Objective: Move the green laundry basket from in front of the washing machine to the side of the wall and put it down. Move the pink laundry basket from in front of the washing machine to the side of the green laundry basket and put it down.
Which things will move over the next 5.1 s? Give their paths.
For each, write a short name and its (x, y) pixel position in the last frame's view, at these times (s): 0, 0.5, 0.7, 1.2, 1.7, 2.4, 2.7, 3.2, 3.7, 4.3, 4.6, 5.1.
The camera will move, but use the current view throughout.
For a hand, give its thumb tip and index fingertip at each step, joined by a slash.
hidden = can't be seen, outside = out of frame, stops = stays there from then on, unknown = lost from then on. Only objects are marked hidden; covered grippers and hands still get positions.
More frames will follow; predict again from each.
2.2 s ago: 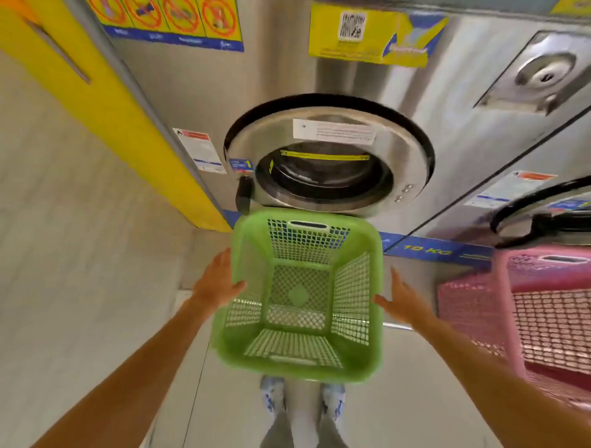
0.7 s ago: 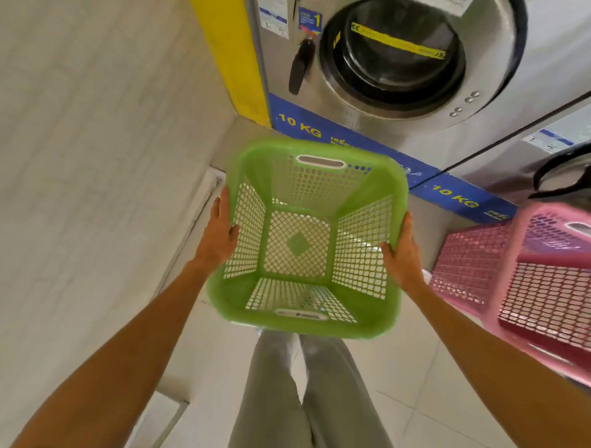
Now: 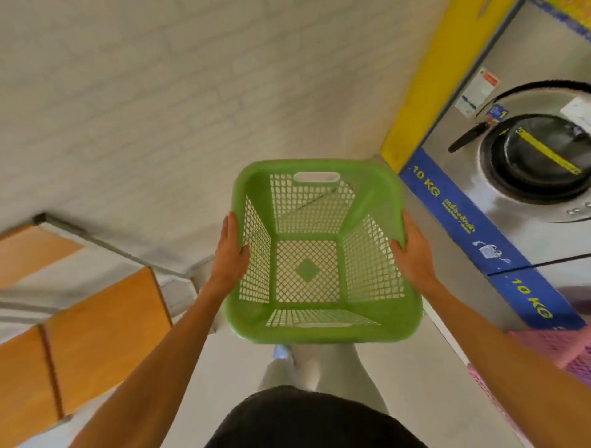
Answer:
green laundry basket: (316, 256) (258, 287) (248, 289) (241, 290) (239, 291) (240, 288) (240, 285) (239, 281) (240, 286) (233, 272) stops
left hand: (247, 245)/(229, 212) (188, 307)/(164, 283) (188, 308)/(167, 289) (192, 305)/(175, 293) (191, 307)/(174, 296) (193, 309)/(175, 294) (190, 304)/(173, 289) (191, 301)/(172, 286) (198, 304)/(177, 290) (201, 303)/(183, 282) (271, 343)/(255, 307) outside/(504, 432)
right hand: (393, 243)/(406, 213) (303, 248)/(300, 222) (286, 252)/(283, 229) (271, 258)/(269, 241) (266, 261)/(264, 246) (268, 263)/(266, 244) (268, 257)/(269, 238) (263, 256)/(264, 235) (259, 263)/(266, 239) (264, 278)/(285, 258) (370, 337)/(393, 319) outside

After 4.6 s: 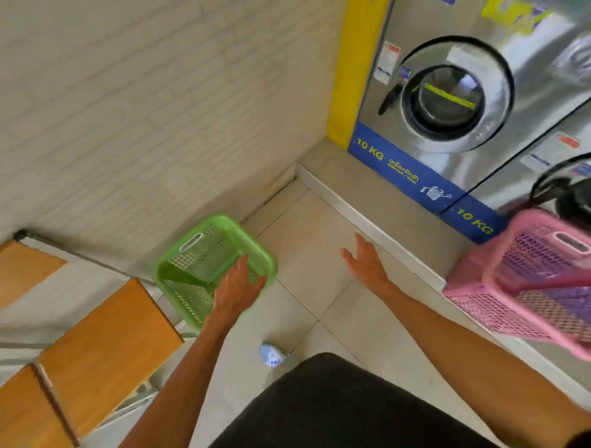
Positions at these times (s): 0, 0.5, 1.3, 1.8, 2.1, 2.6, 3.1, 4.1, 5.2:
pink laundry basket: (526, 282) (526, 282) (526, 282) (511, 289) (509, 290) (513, 294) (496, 287) (362, 213) (307, 223)
left hand: (266, 276)/(245, 254) (469, 316)/(456, 285) (554, 251)/(544, 227) (515, 251)/(505, 228) (510, 250)/(505, 227) (512, 253)/(505, 230) (507, 250)/(484, 226) (333, 226)/(306, 211) (281, 241)/(266, 240)
right hand: (343, 249)/(359, 235) (582, 348)/(584, 338) outside outside outside outside outside (424, 170)/(420, 146) (332, 193)/(330, 184)

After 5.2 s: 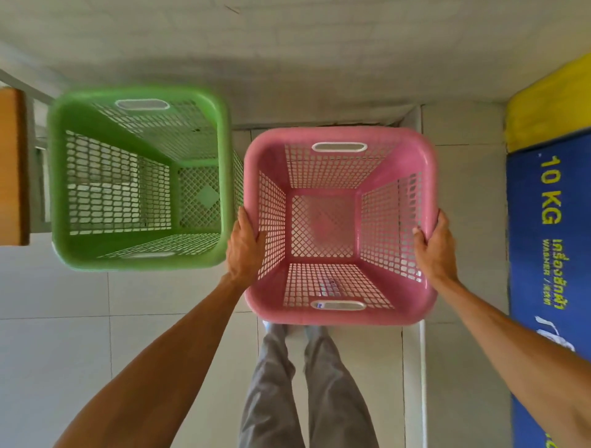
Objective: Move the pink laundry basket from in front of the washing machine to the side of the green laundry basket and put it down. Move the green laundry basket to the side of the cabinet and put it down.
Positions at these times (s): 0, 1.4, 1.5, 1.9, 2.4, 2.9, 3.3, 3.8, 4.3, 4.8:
green laundry basket: (157, 183) (157, 183) (157, 183) (169, 183) (170, 184) (135, 212) (50, 288) outside outside outside
left hand: (260, 231)/(241, 209) (88, 254)/(69, 230) (69, 247)/(47, 222) (72, 208)/(45, 174) (61, 206)/(32, 165) outside outside unknown
right hand: (415, 227)/(427, 210) (227, 209)/(244, 190) (200, 211)/(217, 187) (212, 200)/(229, 165) (218, 186)/(235, 158) (198, 206)/(217, 158) (102, 315)/(121, 239) unknown

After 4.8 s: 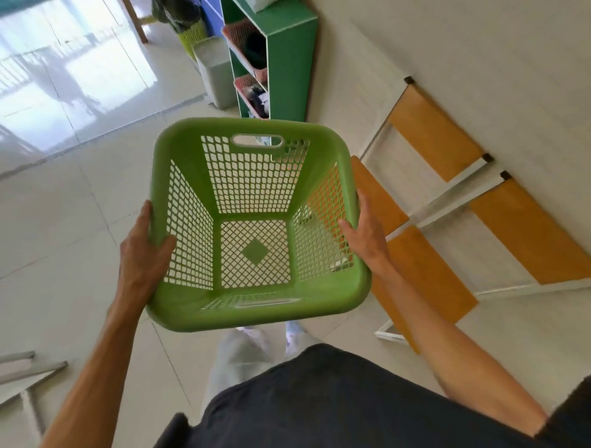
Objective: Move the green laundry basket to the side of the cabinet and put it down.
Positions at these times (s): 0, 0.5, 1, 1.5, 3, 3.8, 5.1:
green laundry basket: (256, 231) (215, 148) (231, 114) (253, 112) (293, 157) (295, 155) (298, 158)
left hand: (170, 237)/(145, 201) (140, 120)/(128, 85) (175, 67)/(180, 38) (215, 59)/(227, 40) (271, 122)/(276, 111) (260, 128)/(265, 115) (261, 128)/(263, 118)
right hand: (340, 219)/(356, 189) (287, 151)/(305, 131) (281, 132)/(303, 119) (285, 128)/(308, 128) (311, 169)/(324, 168) (295, 173)/(309, 170) (297, 168)/(310, 173)

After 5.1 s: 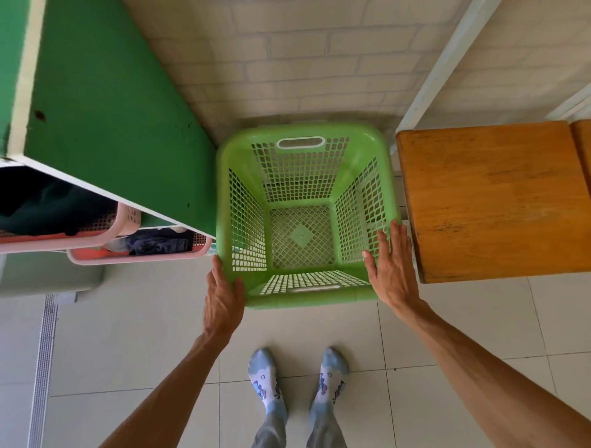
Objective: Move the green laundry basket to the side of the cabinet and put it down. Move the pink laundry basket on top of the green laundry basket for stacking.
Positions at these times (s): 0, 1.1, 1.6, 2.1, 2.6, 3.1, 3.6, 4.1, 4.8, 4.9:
green laundry basket: (305, 224) (306, 239) stops

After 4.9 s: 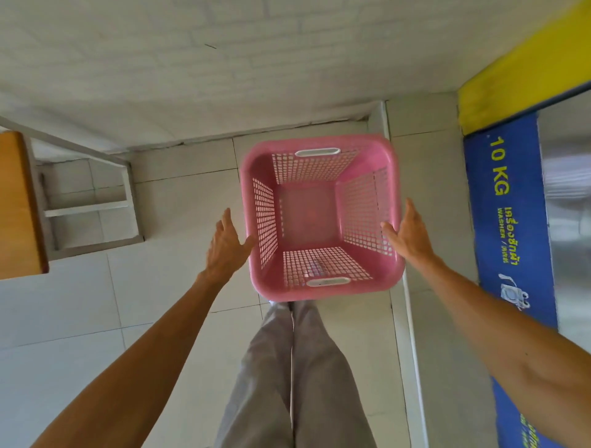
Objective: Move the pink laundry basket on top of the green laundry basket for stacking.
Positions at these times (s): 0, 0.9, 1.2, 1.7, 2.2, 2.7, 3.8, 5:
pink laundry basket: (317, 217) (315, 213) (318, 207) (246, 254) outside outside outside outside
left hand: (258, 237)/(226, 211) (251, 214)/(226, 194) (224, 209)/(185, 177) outside unknown
right hand: (382, 223)/(403, 199) (392, 198)/(414, 177) (429, 187)/(461, 148) (461, 183)/(521, 46) unknown

